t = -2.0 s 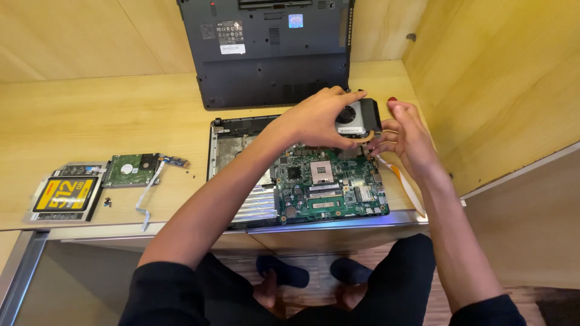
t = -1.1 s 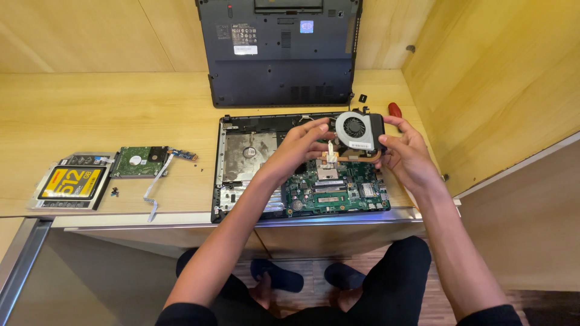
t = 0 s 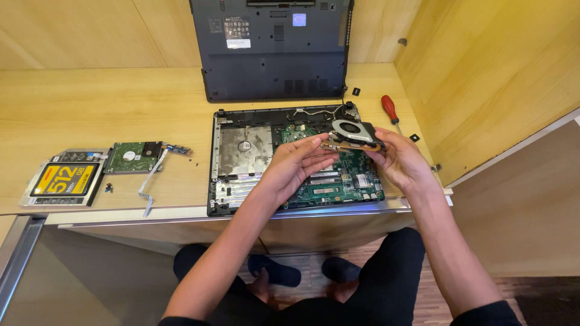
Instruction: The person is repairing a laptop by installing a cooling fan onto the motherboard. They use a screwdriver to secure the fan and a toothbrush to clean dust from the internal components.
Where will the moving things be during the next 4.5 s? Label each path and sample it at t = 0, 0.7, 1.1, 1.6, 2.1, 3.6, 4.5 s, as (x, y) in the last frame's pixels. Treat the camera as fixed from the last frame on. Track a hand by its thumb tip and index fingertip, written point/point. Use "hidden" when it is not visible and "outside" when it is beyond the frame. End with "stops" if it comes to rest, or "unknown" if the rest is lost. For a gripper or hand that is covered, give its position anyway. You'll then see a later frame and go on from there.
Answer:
cooling fan with copper heat pipe: (353, 135) (357, 132) (356, 134) (352, 141) (349, 143) (340, 140) (341, 143)
left hand: (319, 141)/(328, 136) (323, 140)/(326, 136) (324, 136)/(327, 135) (335, 140)/(334, 130) (335, 137)/(331, 127) (303, 177)/(314, 163) (305, 179)/(313, 170)
right hand: (377, 133)/(373, 129) (381, 133)/(384, 112) (380, 135)/(383, 113) (386, 131)/(368, 129) (367, 142)/(361, 133) (356, 144)/(367, 119) (355, 145)/(366, 122)

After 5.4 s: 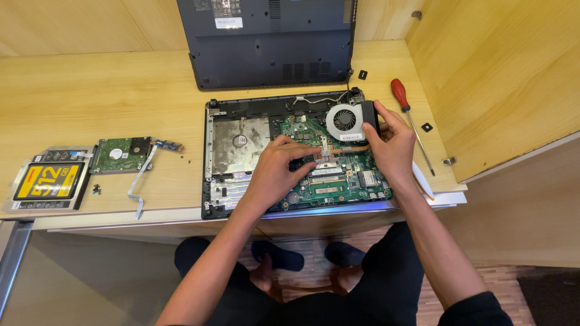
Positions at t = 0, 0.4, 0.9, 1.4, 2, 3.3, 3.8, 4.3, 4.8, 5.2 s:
red-handled screwdriver: (409, 116) (409, 116) (409, 116) (412, 115) (397, 82) (372, 86) (370, 86) (359, 82) stops
left hand: (315, 164)/(320, 151) (313, 165)/(320, 154) (315, 165)/(321, 156) (315, 164)/(322, 156) (315, 167)/(321, 158) (335, 131)/(340, 120) (336, 134)/(343, 124) (337, 136)/(346, 124) (340, 128)/(344, 122) (334, 124)/(344, 122)
right hand: (365, 127)/(377, 102) (366, 126)/(378, 103) (371, 129)/(374, 113) (416, 144)/(418, 129) (402, 111)/(396, 94) (357, 109)/(355, 103) (356, 109)/(355, 104) (347, 110)/(349, 103) (343, 112)/(334, 110) (356, 50)/(363, 46)

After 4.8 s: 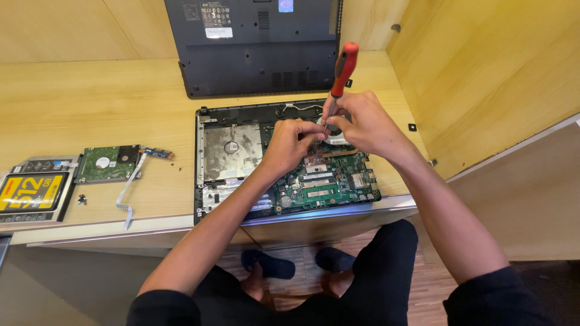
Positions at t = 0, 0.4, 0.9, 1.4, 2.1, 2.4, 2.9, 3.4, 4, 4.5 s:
red-handled screwdriver: (336, 95) (339, 92) (336, 93) (340, 91) (330, 87) (339, 88) (340, 84) (339, 91) (360, 102) (360, 99)
left hand: (327, 135)/(330, 129) (320, 131)/(330, 129) (325, 132)/(339, 121) (334, 138)/(324, 128) (330, 135)/(336, 124) (334, 140)/(331, 130) (333, 135)/(335, 126) (331, 138)/(331, 131) (319, 148)/(326, 127) (319, 143)/(325, 137)
right hand: (329, 120)/(320, 118) (339, 62)/(345, 59) (378, 72)/(362, 78) (325, 106)/(329, 94) (320, 111)/(323, 105) (325, 116)/(332, 99) (324, 115)/(331, 99) (323, 123)/(330, 105) (333, 118)/(330, 98) (338, 116)/(343, 113)

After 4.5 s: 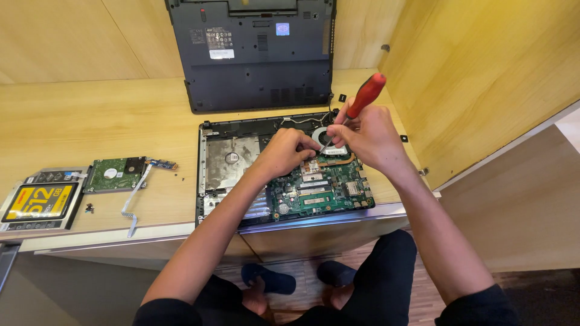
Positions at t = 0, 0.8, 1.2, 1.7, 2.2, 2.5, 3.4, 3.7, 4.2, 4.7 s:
red-handled screwdriver: (351, 114) (329, 108) (334, 113) (356, 106) (387, 136) (386, 143) (394, 136) stops
tiny dark screw: hidden hidden hidden (311, 145) (176, 192) (173, 199) (180, 188) stops
left hand: (314, 156)/(321, 150) (324, 153)/(323, 145) (325, 153)/(325, 145) (313, 152)/(317, 143) (176, 202)/(178, 193) (171, 206)/(174, 197) (303, 187)/(305, 172) (308, 184)/(307, 171) (307, 183)/(309, 169) (309, 185)/(311, 173)
right hand: (331, 130)/(336, 127) (321, 133)/(323, 117) (325, 135)/(320, 102) (333, 120)/(340, 97) (388, 142)/(390, 135) (387, 149)/(392, 142) (344, 156)/(350, 140) (348, 159)/(354, 141) (349, 157)/(355, 136) (348, 159)/(356, 135)

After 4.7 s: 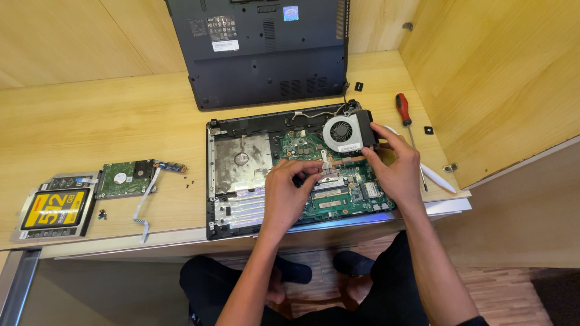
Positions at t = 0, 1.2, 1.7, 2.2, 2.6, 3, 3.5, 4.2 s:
left hand: (320, 178)/(322, 166) (320, 180)/(325, 172) (321, 165)/(310, 140) (335, 123)/(331, 116) (335, 123)/(327, 116) (348, 129)/(343, 115) (336, 118)/(340, 117) (302, 176)/(309, 161)
right hand: (363, 149)/(371, 123) (363, 144)/(374, 112) (378, 138)/(375, 126) (360, 133)/(360, 127) (358, 133)/(358, 126) (360, 130)/(357, 128) (355, 125)/(364, 103) (354, 124)/(364, 107)

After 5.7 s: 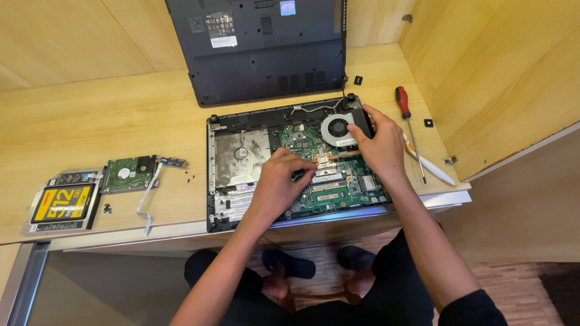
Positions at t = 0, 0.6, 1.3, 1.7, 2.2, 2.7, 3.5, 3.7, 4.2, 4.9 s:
red-handled screwdriver: (409, 123) (409, 123) (409, 123) (409, 123) (409, 123) (409, 123) (409, 123) (402, 117) (398, 111) (383, 118)
left hand: (311, 173)/(317, 167) (312, 171)/(316, 168) (313, 172)/(316, 168) (306, 174)/(316, 164) (312, 173)/(323, 165) (331, 182)/(328, 159) (339, 184)/(333, 160) (342, 186)/(331, 159) (335, 168)/(333, 163) (336, 170)/(335, 167)
right hand: (350, 127)/(364, 107) (350, 129)/(364, 109) (338, 140)/(356, 109) (326, 149)/(338, 110) (327, 154)/(332, 117) (355, 125)/(355, 111) (408, 138)/(410, 137) (414, 134)/(414, 132) (380, 134)/(375, 132) (372, 136)/(368, 134)

